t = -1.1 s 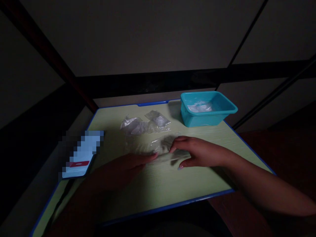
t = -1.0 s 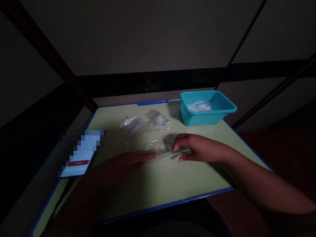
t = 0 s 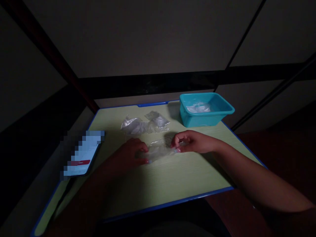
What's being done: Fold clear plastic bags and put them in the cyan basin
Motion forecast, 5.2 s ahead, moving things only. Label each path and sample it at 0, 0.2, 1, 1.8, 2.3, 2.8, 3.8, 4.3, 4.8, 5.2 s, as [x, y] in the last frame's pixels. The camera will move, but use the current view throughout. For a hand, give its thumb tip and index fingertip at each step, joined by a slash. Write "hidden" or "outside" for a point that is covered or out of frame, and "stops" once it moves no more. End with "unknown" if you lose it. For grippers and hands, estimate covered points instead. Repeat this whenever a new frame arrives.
clear plastic bag: [157, 150] [159, 149] [161, 149] [159, 150] [156, 150] [161, 147] [158, 147] [157, 145] [153, 144] [152, 145]
left hand: [149, 160]/[146, 155] [151, 158]/[148, 158] [147, 152]/[142, 157] [141, 160]/[142, 150] [143, 143]/[141, 134] [166, 169]/[172, 151] [154, 152]/[158, 141] [150, 154]/[149, 139] [168, 161]/[172, 144] [171, 160]/[174, 144]
right hand: [176, 153]/[179, 150] [175, 148]/[178, 147] [179, 139]/[180, 141] [178, 136]/[180, 138] [176, 138]/[178, 139] [184, 136]/[187, 139] [164, 168]/[160, 142] [181, 136]/[181, 136] [191, 138]/[179, 130] [190, 140]/[180, 132]

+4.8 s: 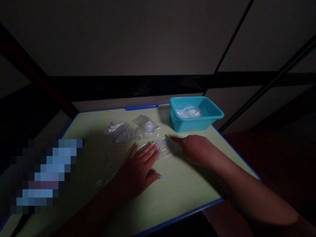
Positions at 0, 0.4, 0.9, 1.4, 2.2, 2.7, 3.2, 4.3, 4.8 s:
clear plastic bag: [141, 153] [140, 154] [140, 154] [140, 155] [140, 156] [143, 157] [140, 156] [139, 153] [144, 161]
left hand: [158, 171]/[162, 151] [161, 170]/[164, 151] [163, 174]/[167, 154] [163, 173]/[166, 154] [163, 176]/[168, 157] [157, 170]/[155, 149] [152, 165]/[151, 147] [131, 158]/[123, 143] [147, 167]/[145, 143]
right hand: [182, 144]/[170, 135] [181, 146]/[170, 138] [181, 145]/[170, 135] [180, 146]/[170, 137] [175, 137]/[171, 129] [158, 163]/[156, 142] [156, 156]/[150, 139] [158, 160]/[154, 142] [158, 167]/[151, 144]

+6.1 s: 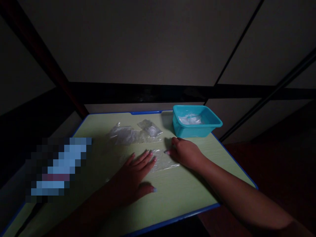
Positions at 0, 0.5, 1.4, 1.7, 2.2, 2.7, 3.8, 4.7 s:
clear plastic bag: [153, 161] [151, 162] [151, 164] [140, 166] [143, 161] [146, 163] [138, 171] [138, 167]
left hand: [152, 187]/[157, 160] [152, 191]/[158, 164] [163, 178]/[157, 150] [158, 174]/[158, 151] [150, 170]/[151, 153] [154, 175]/[162, 156] [128, 155]/[126, 161] [158, 178]/[152, 154]
right hand: [170, 151]/[173, 146] [168, 154]/[168, 146] [166, 153]/[166, 151] [162, 155]/[163, 155] [169, 135]/[153, 144] [162, 183]/[144, 152] [151, 174]/[147, 162] [149, 168]/[151, 162]

